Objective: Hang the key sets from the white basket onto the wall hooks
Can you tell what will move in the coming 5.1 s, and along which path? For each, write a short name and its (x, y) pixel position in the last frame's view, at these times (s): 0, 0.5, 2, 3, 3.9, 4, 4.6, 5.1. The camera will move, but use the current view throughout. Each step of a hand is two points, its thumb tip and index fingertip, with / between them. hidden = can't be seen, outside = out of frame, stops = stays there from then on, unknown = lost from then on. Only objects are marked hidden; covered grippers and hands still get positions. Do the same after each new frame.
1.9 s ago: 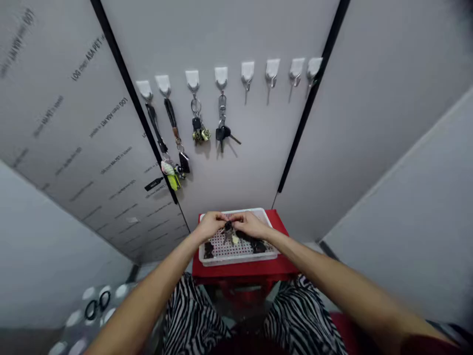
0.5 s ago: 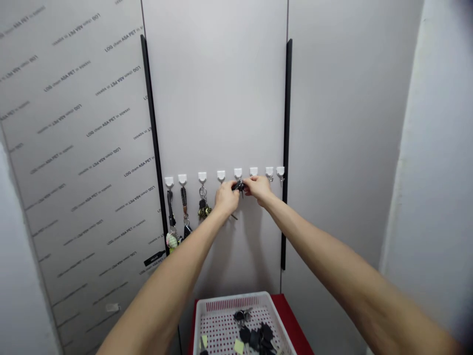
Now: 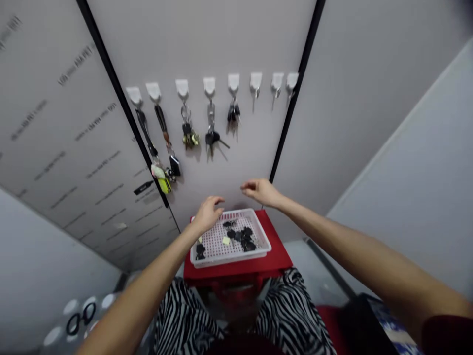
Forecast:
black-headed keys on a ring: hidden (239, 236) (253, 119) stops
black-headed keys on a ring: (248, 243) (248, 243) (248, 243) (243, 241) (255, 189) (266, 166) (282, 103) (272, 114)
left hand: (223, 210)/(226, 203) (229, 238)/(233, 231) (243, 166)/(245, 157) (237, 244)/(244, 238) (258, 177)/(258, 176) (268, 157)/(267, 156) (282, 120)/(279, 113) (221, 205)/(221, 200)
right hand: (245, 192)/(241, 191) (245, 234)/(244, 233) (265, 116)/(261, 115) (249, 245)/(248, 241) (263, 178)/(260, 184) (271, 156)/(268, 163) (292, 87)/(292, 92) (261, 168)/(257, 164)

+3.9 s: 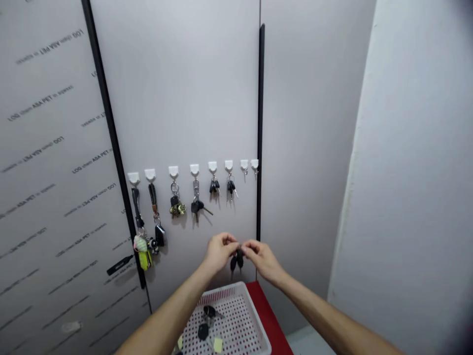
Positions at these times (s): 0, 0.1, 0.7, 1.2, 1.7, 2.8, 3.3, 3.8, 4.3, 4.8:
black-headed keys on a ring: (236, 259) (244, 235) (249, 179) (245, 185) stops
round black keys on a ring: (207, 319) (207, 319) (207, 319) (207, 319) (200, 319) (239, 250) (249, 244) (260, 198) (256, 190) (255, 190)
left hand: (239, 245)/(238, 244) (244, 226)/(243, 225) (250, 195)/(248, 188) (204, 280)/(206, 272) (191, 329)/(197, 321) (234, 244)/(235, 246) (243, 227)/(245, 231) (252, 196)/(252, 192) (241, 219)/(242, 216) (194, 224)/(167, 196)
right hand: (242, 247)/(241, 254) (246, 226)/(245, 231) (253, 172)/(254, 175) (242, 232)/(238, 228) (210, 310)/(207, 313) (243, 239)/(244, 241) (251, 228)/(248, 227) (260, 182)/(262, 185) (261, 183)/(261, 185) (204, 223)/(217, 185)

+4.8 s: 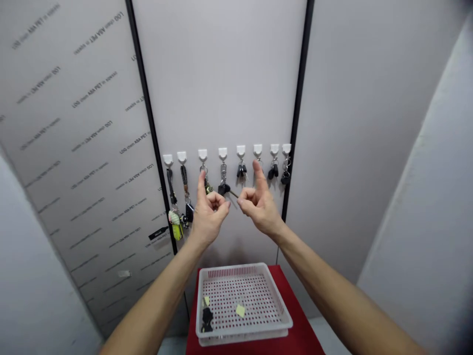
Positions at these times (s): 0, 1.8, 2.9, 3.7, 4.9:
lanyard key set with neon green tag: (174, 216) hidden (239, 285) stops
black fob with brown leather strap: (187, 195) hidden (230, 301) stops
key set with yellow-black charm: (208, 185) (195, 189) (270, 309) stops
black keys with metal clip: (224, 186) (224, 186) (228, 183) (235, 255) hidden
bunch of black-headed keys: (242, 171) (242, 171) (240, 170) (243, 258) hidden
black-headed keys on a ring: (259, 171) (259, 171) (259, 171) (259, 171) (265, 141)
black-headed keys on a ring: (273, 171) (273, 171) (273, 171) (273, 171) (299, 141)
right hand: (238, 202)/(251, 166) (191, 173)/(190, 177) (246, 168)/(244, 163) (248, 252)/(241, 257) (296, 146)/(296, 144)

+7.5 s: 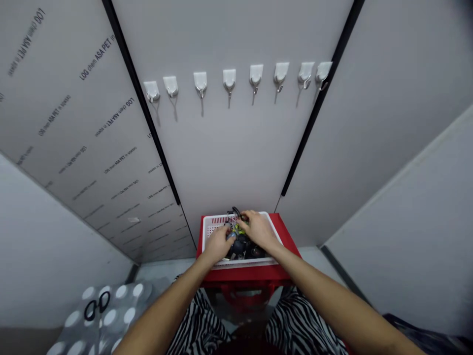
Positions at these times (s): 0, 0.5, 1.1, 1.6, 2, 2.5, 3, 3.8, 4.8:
black fob with brown leather strap: (238, 214) (245, 214) (214, 193) (170, 175) (149, 141) (167, 150) (165, 141) stops
left hand: (233, 238)/(231, 234) (233, 236)/(234, 232) (214, 191)/(218, 192) (163, 161)/(172, 167) (140, 123)/(146, 134) (156, 133)/(163, 144) (193, 199)/(196, 195) (238, 221)/(239, 222) (235, 218)/(232, 213)
right hand: (238, 220)/(240, 217) (246, 212)/(247, 217) (209, 173)/(215, 175) (154, 142)/(160, 146) (128, 102)/(135, 118) (150, 118)/(152, 132) (223, 186)/(222, 188) (240, 220)/(236, 217) (235, 205)/(237, 211)

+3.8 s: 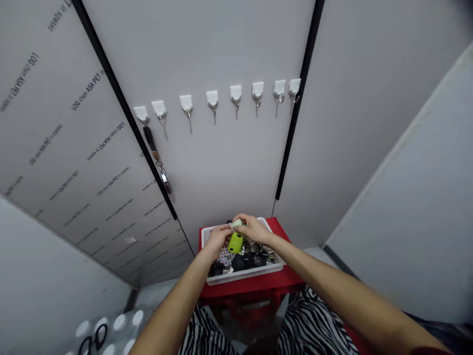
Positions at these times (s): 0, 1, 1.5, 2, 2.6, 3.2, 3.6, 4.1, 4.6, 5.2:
lanyard key set with neon green tag: (236, 238) (234, 241) (219, 225) (167, 180) (168, 183) (181, 183) stops
key set with yellow-black charm: hidden hidden (237, 250) (237, 250) (237, 250) (237, 250) (246, 243) (242, 238) (238, 219) (239, 222)
left hand: (236, 231)/(237, 231) (232, 229)/(229, 223) (220, 209)/(220, 206) (175, 148)/(177, 152) (172, 151)/(172, 154) (210, 222)/(211, 215) (240, 266)/(239, 259) (225, 246)/(226, 238) (238, 242)/(241, 238) (228, 219)/(230, 221)
right hand: (238, 229)/(234, 226) (231, 215)/(234, 220) (210, 192)/(211, 196) (153, 116)/(162, 132) (163, 128)/(163, 135) (228, 217)/(225, 218) (248, 247)/(243, 241) (241, 245)/(239, 242) (236, 218)/(238, 217) (243, 208)/(242, 203)

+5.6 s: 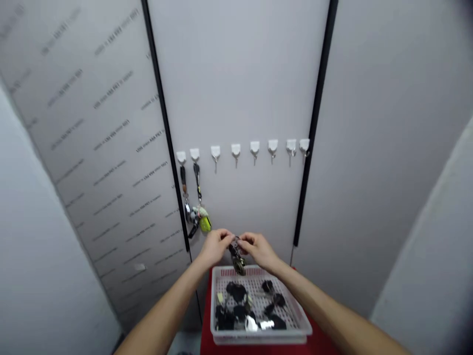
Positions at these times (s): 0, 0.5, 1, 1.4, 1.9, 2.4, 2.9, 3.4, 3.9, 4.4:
key set with yellow-black charm: (236, 256) (217, 178) (216, 182) stops
bunch of black-headed keys: hidden hidden hidden hidden hidden (242, 284) (239, 229) (236, 165) (237, 170) (237, 170)
left hand: (233, 234)/(234, 240) (210, 160)/(209, 158) (223, 223)/(225, 219) (238, 310)/(241, 299) (235, 306)/(242, 307) (239, 280)/(241, 281) (239, 217)/(239, 217) (233, 159)/(235, 156) (236, 246)/(239, 239) (256, 299)/(257, 291)
right hand: (237, 238)/(238, 244) (216, 159)/(217, 161) (235, 212)/(232, 212) (253, 309)/(246, 300) (247, 290)/(241, 277) (246, 277)/(242, 275) (242, 219)/(242, 225) (240, 157)/(239, 161) (257, 238)/(253, 235) (270, 283)/(267, 285)

